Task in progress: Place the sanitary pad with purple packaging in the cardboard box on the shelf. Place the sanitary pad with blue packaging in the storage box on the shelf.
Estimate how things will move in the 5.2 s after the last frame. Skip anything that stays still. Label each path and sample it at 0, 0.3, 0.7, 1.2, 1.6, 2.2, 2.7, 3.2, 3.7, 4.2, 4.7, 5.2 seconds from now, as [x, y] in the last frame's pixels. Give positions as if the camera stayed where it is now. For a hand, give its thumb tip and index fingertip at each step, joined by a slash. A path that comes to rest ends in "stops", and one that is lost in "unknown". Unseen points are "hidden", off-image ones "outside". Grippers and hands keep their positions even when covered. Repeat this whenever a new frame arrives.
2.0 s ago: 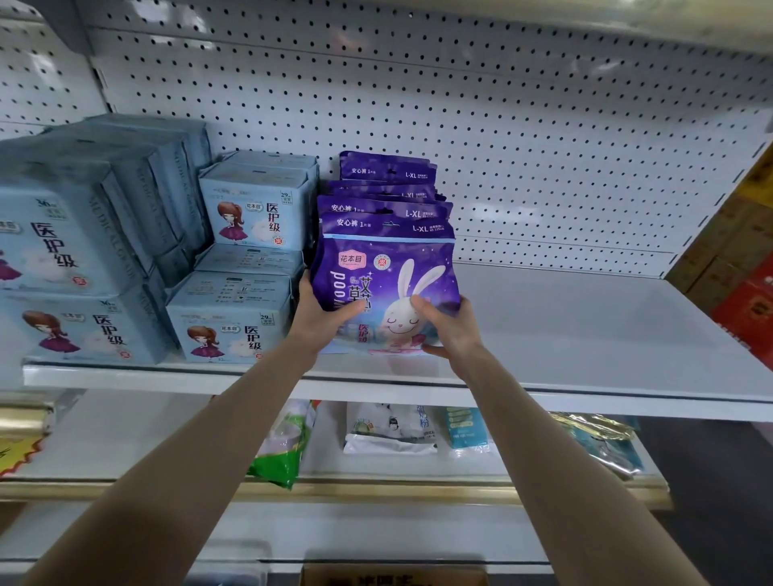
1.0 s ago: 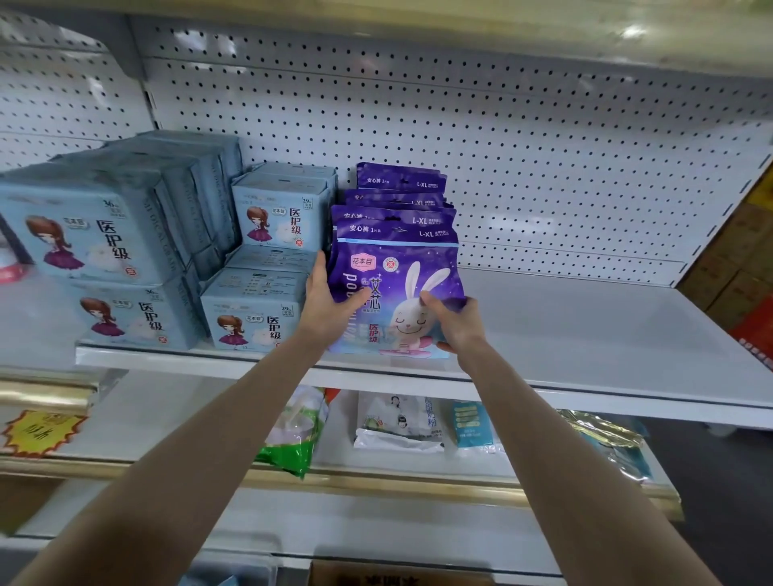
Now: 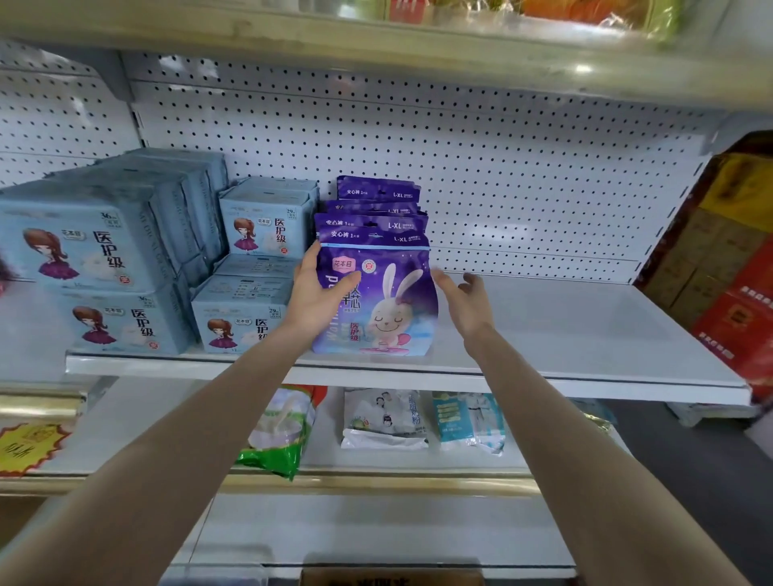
purple sanitary pad pack with rabbit: [376, 296] [382, 296] [357, 300] stops
small blue sanitary pad pack: hidden hidden hidden outside outside outside outside outside outside [118, 583] [85, 463] [247, 391]
small blue sanitary pad pack: hidden hidden hidden outside outside outside outside outside outside outside [188, 495] [379, 485]
left hand: [366, 268]/[324, 239] [393, 265]/[343, 236] [383, 378]/[309, 328] outside outside outside outside outside outside [117, 583]/[110, 566] [69, 465]/[80, 433] [207, 349]/[227, 338]
right hand: [435, 268]/[462, 273] [467, 257]/[483, 257] [451, 315]/[449, 299] [74, 551]/[110, 492] outside outside outside outside outside outside [162, 498]/[182, 500] [384, 492]/[403, 491]

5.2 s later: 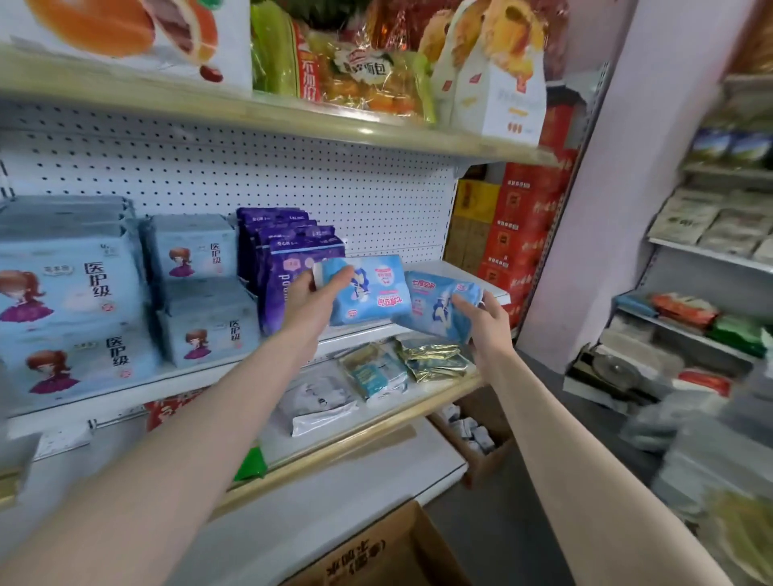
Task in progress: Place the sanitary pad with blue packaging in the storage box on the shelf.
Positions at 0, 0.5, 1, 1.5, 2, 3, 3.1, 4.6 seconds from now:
small blue sanitary pad pack: [365, 289] [482, 228] [455, 209] [420, 210] [397, 226] [366, 247] [365, 249] [374, 232]
small blue sanitary pad pack: [438, 306] [544, 245] [494, 217] [457, 212] [432, 227] [402, 244] [401, 247] [374, 251]
left hand: [350, 266]/[344, 267] [474, 217]/[448, 226] [454, 217]/[442, 211] [420, 211]/[406, 209] [395, 229]/[381, 227] [362, 254]/[348, 251] [362, 257]/[346, 254] [357, 250]/[362, 249]
right hand: [451, 292]/[457, 288] [565, 234]/[563, 230] [507, 204]/[506, 203] [465, 205]/[466, 203] [439, 219]/[438, 219] [409, 240]/[410, 237] [408, 241]/[408, 239] [380, 237]/[374, 239]

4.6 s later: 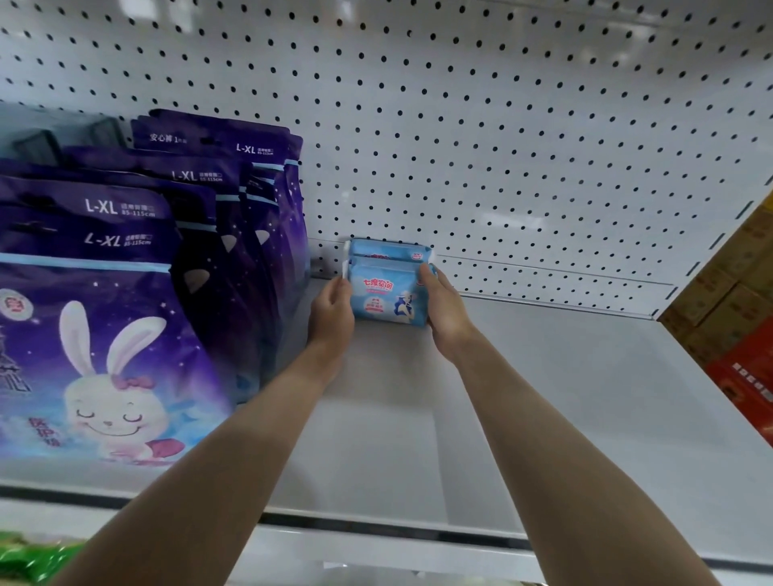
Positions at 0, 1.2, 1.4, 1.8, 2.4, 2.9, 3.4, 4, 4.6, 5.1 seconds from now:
small blue sanitary pad pack: [386, 292] [380, 292] [377, 291] [404, 283] stops
right hand: [419, 265]/[407, 264] [410, 285]/[398, 286] [412, 283]/[409, 280] [441, 279]/[451, 274] unknown

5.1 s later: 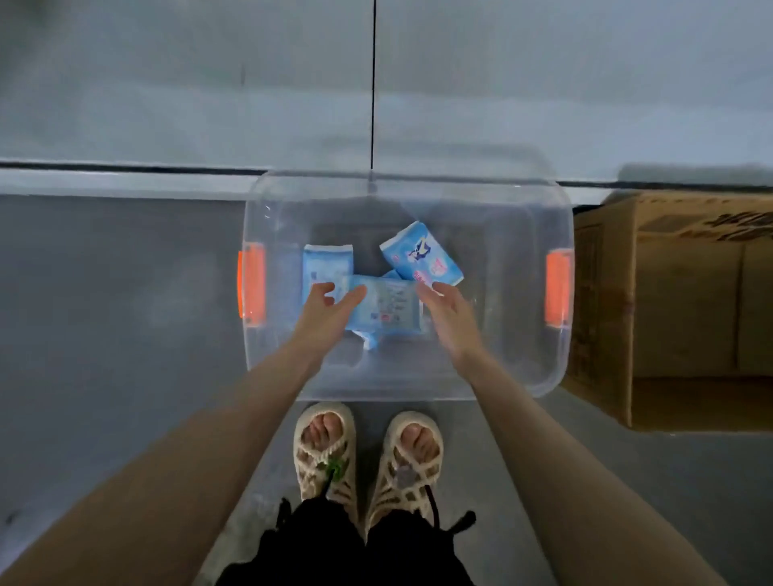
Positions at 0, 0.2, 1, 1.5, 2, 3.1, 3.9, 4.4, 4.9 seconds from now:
small blue sanitary pad pack: [385, 304] [386, 299] [450, 290] [472, 308] hidden hidden hidden hidden hidden
small blue sanitary pad pack: [370, 338] [370, 338] [398, 306] [370, 314] hidden hidden hidden hidden hidden
left hand: [360, 286]/[336, 283] [374, 286]/[358, 283] [404, 310]/[378, 306] [374, 320]/[357, 315] unknown
right hand: [417, 287]/[424, 289] [407, 276]/[414, 277] [454, 280]/[468, 284] [480, 299]/[513, 296] unknown

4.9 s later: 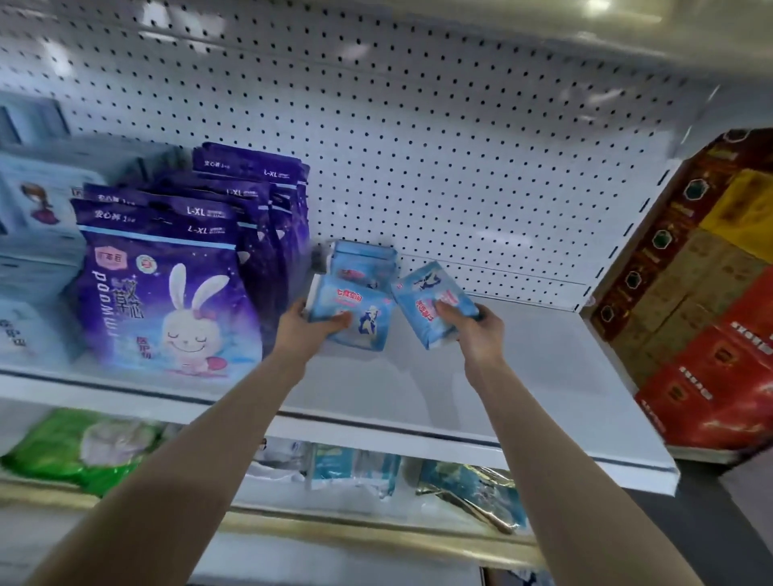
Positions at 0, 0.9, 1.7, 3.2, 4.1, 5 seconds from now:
small blue sanitary pad pack: [434, 303] [438, 296] [362, 313] [352, 311] [376, 380] hidden
small blue sanitary pad pack: [351, 313] [356, 296] [359, 280] [359, 280] [359, 280] hidden
left hand: [350, 319]/[330, 304] [348, 303]/[330, 284] [336, 324]/[327, 309] [327, 305]/[317, 285] [266, 369]/[233, 315] unknown
right hand: [435, 305]/[446, 308] [428, 306]/[441, 305] [372, 318]/[390, 318] [373, 303]/[392, 303] [395, 336]/[399, 317] unknown

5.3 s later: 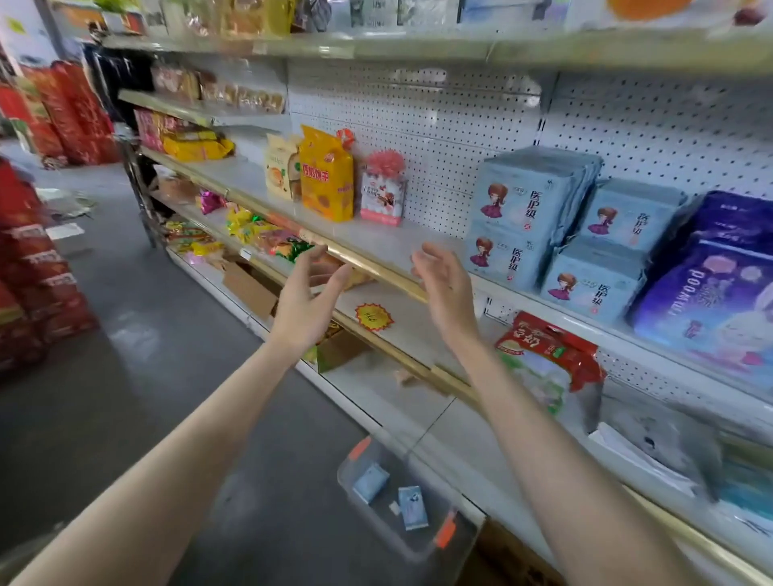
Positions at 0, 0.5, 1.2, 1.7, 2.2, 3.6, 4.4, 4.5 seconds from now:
small blue sanitary pad pack: [371, 482] [371, 482] [371, 482] [371, 482] [375, 480] [480, 312] outside outside
small blue sanitary pad pack: [413, 507] [413, 507] [413, 507] [413, 507] [406, 507] [522, 339] outside outside
left hand: [348, 262]/[328, 242] [382, 279]/[377, 272] [386, 403]/[383, 400] [386, 474]/[378, 460] [381, 494]/[381, 466] [479, 325]/[497, 322] outside outside
right hand: [413, 250]/[416, 243] [428, 286]/[432, 286] [421, 421]/[422, 422] [409, 482]/[419, 497] [402, 502]/[415, 515] [510, 340]/[527, 343] outside outside

